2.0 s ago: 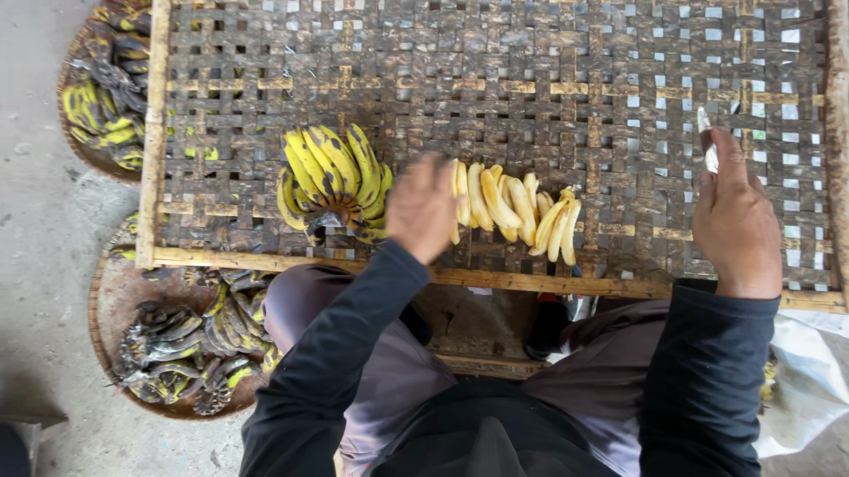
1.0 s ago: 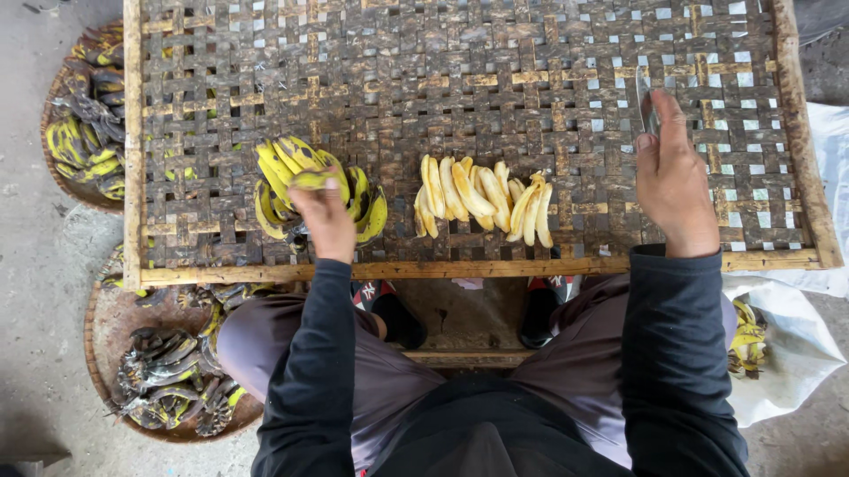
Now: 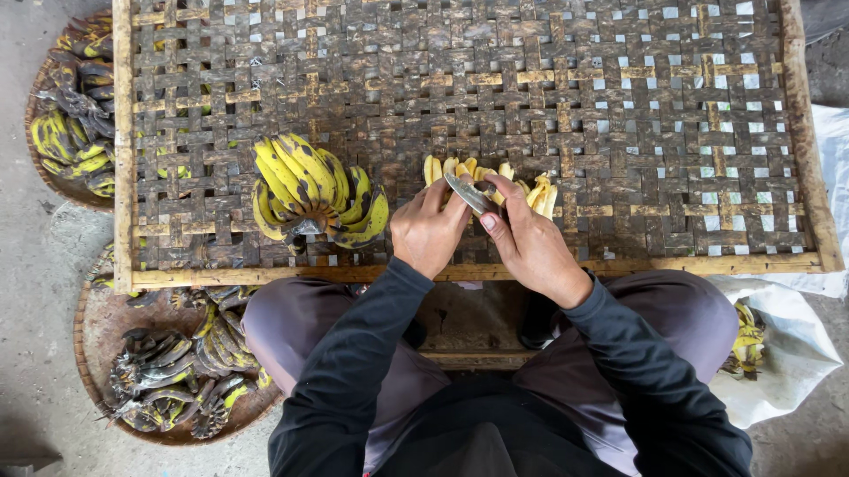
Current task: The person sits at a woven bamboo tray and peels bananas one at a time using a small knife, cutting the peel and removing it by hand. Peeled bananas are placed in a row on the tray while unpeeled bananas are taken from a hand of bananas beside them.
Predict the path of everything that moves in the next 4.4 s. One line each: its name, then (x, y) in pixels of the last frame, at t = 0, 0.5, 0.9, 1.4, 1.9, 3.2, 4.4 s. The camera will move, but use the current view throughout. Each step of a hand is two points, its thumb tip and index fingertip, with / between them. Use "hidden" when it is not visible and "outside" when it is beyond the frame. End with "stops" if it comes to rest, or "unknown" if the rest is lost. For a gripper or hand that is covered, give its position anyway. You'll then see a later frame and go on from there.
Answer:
small knife: (471, 196) (524, 197) (628, 154) (786, 360) hidden (510, 197) outside
small banana: (459, 189) (454, 180) (357, 165) (432, 188) (481, 183) (486, 194) (478, 172)
left hand: (465, 203)/(466, 176) (455, 187)/(434, 160) (314, 159)/(338, 141) (396, 175)/(418, 146) (453, 161)/(476, 138) (482, 187)/(475, 168) (443, 168)/(447, 149)
right hand: (487, 216)/(495, 175) (532, 176)/(518, 185) (646, 151)/(617, 154) outside/(832, 309) (636, 187)/(656, 157) (499, 185)/(505, 175) (833, 244)/(843, 238)

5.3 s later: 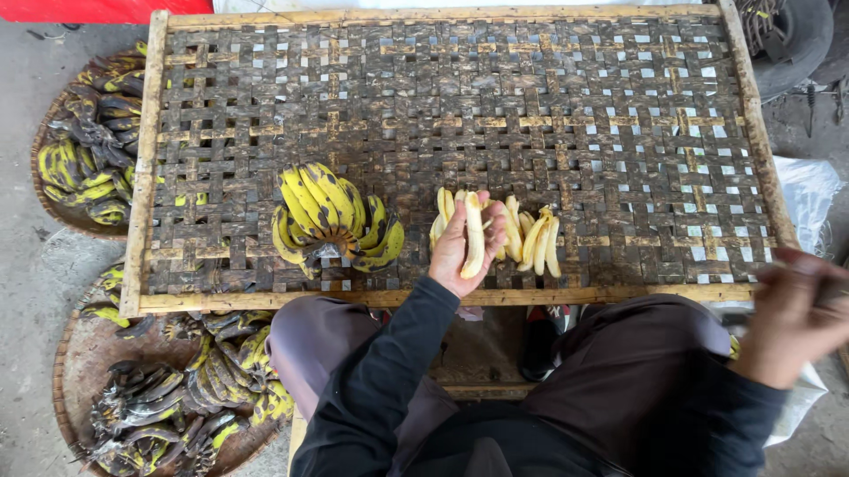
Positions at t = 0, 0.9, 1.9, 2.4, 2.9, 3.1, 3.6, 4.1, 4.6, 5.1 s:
small knife: (830, 291) (523, 206) (498, 270) (468, 259) (466, 262) (465, 263) (468, 262) (458, 244) (461, 230) (469, 218)
small banana: (474, 236) (467, 222) (440, 198) (439, 216) (438, 219) (437, 220) (440, 223) (461, 234) (471, 244) (481, 251)
left hand: (456, 201)/(485, 194) (425, 202)/(451, 206) (421, 175)/(418, 150) (399, 180)/(404, 168) (391, 190)/(409, 183) (393, 189)/(410, 183) (395, 193)/(411, 190) (430, 192)/(444, 193) (448, 199)/(465, 206) (471, 208)/(483, 209)
right hand: (794, 261)/(782, 261) (506, 226)/(506, 205) (497, 251)/(474, 228) (476, 273)/(463, 234) (476, 276)/(465, 238) (478, 276)/(466, 239) (479, 272)/(467, 239) (482, 263)/(475, 223) (488, 251)/(484, 217) (497, 237)/(498, 213)

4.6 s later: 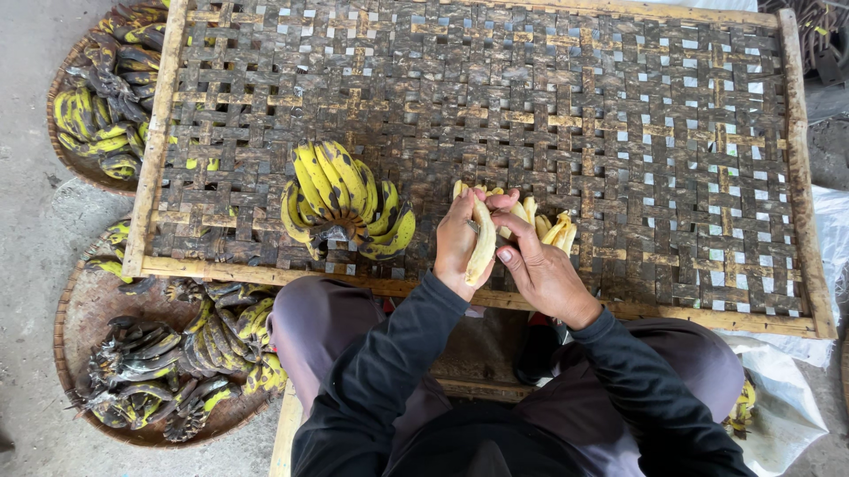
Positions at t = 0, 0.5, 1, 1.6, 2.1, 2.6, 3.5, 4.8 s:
small knife: (475, 227) (484, 215) (594, 150) (612, 165) (612, 163) (602, 167) (479, 250) (490, 249)
small banana: (483, 241) (492, 249) (507, 243) (534, 239) (534, 239) (534, 239) hidden hidden
small banana: (308, 184) (308, 184) (308, 184) (320, 174) (330, 166) (331, 201) (480, 212) (493, 222)
left hand: (465, 192)/(481, 201) (487, 204)/(499, 206) (500, 190)/(509, 186) (372, 162)/(310, 126) (337, 171)/(319, 148) (348, 207)/(322, 195) (460, 187)/(484, 203) (478, 207)/(494, 208)
right hand: (500, 251)/(500, 216) (510, 237)/(515, 212) (608, 200)/(609, 157) (613, 194)/(628, 151) (616, 191)/(629, 152) (604, 193)/(621, 152) (493, 267)/(504, 216) (497, 261)/(515, 234)

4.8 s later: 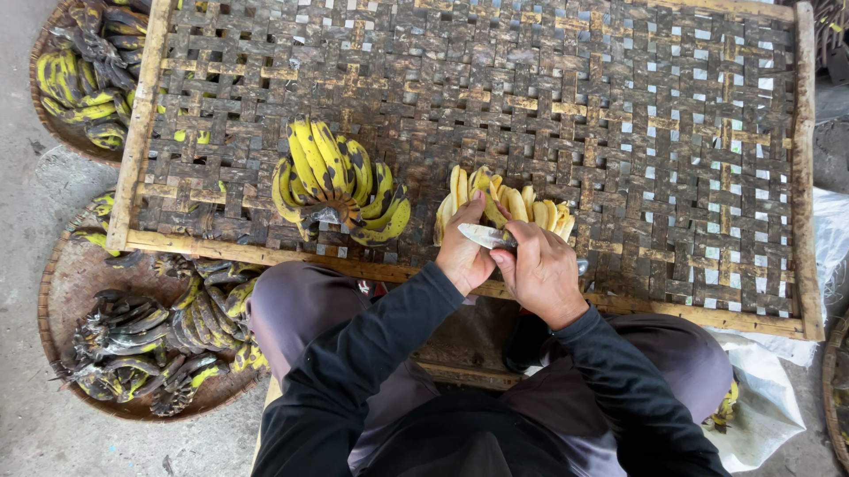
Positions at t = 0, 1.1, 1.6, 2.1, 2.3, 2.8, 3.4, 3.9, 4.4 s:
small knife: (486, 237) hidden hidden (532, 200) (545, 201) (652, 198) (519, 238) (549, 231) (528, 239)
small banana: (491, 211) (496, 231) (497, 233) (504, 244) (505, 243) (455, 194) (486, 235) (493, 215) (481, 208)
left hand: (476, 194)/(492, 196) (501, 202)/(512, 204) (494, 207)/(509, 202) (501, 218)/(514, 214) (495, 216)/(508, 219) (439, 169)/(451, 168) (483, 197)/(489, 189) (490, 198)/(492, 187) (460, 161)/(480, 160)
right hand: (493, 250)/(512, 223) outside/(843, 349) (791, 269)/(809, 257) (520, 207)/(520, 199) (529, 210)/(528, 208) (623, 198)/(609, 200) (504, 226)/(507, 235) (542, 217)/(537, 224) unknown

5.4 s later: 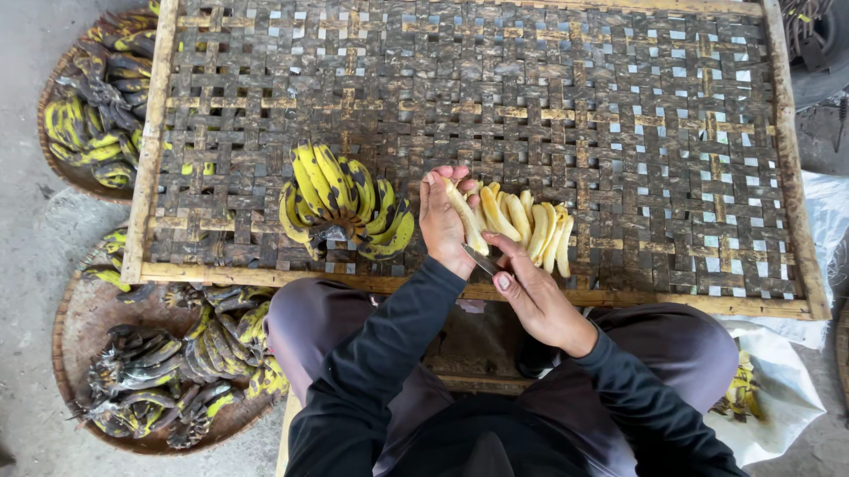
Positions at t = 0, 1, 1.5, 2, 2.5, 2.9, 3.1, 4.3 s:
small knife: (483, 262) (479, 239) (488, 227) (494, 212) (603, 210) (699, 209) (682, 206) (642, 208)
small banana: (466, 216) (489, 237) (497, 244) (501, 245) (503, 234) (532, 189) stops
small banana: (306, 186) (306, 186) (306, 186) (306, 186) (306, 186) (306, 186) (308, 183) (323, 161)
left hand: (433, 176)/(447, 174) (457, 187)/(474, 189) (489, 194)/(502, 203) (498, 199)/(510, 204) (509, 181)/(518, 178) (433, 115)/(413, 87) (353, 151)/(331, 131) (335, 161)/(319, 154)
right hand: (496, 276)/(488, 236) (502, 258)/(501, 222) (516, 247)/(520, 210) (518, 235)/(526, 208) (583, 192)/(579, 174) (729, 189)/(729, 184) (706, 189)/(707, 184) (664, 190)/(655, 181)

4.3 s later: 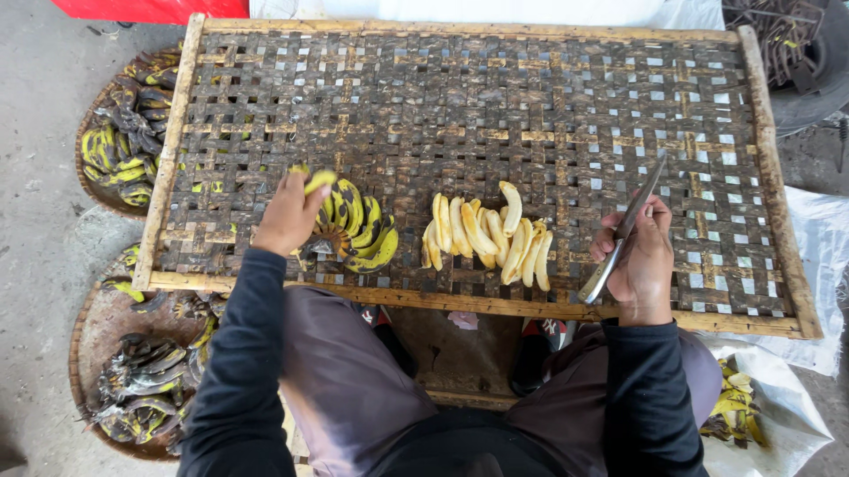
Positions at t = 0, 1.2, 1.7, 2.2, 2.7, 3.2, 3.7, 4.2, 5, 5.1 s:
small knife: (626, 225) (464, 266) (663, 320) (833, 366) (679, 304) (521, 241) (534, 227) (469, 243) (522, 240) (536, 232)
small banana: (314, 180) (468, 244) (482, 254) (479, 246) (489, 243) (493, 238) (488, 259) (469, 253) (484, 255) (488, 255)
left hand: (331, 181)/(318, 175) (454, 221)/(469, 228) (495, 232)/(506, 237) (482, 229)/(491, 210) (492, 242)/(490, 210) (495, 258)/(495, 220) (480, 244)/(492, 236) (458, 243)/(470, 234) (485, 239)/(485, 224) (494, 241)/(489, 218)
right hand: (646, 208)/(638, 199) (472, 282)/(484, 249) (634, 208)/(626, 196) (834, 372)/(830, 380) (576, 261)/(584, 234) (510, 249)/(510, 226) (512, 246)/(509, 234) (465, 257)/(482, 233) (502, 243)/(507, 235) (509, 240)/(507, 239)

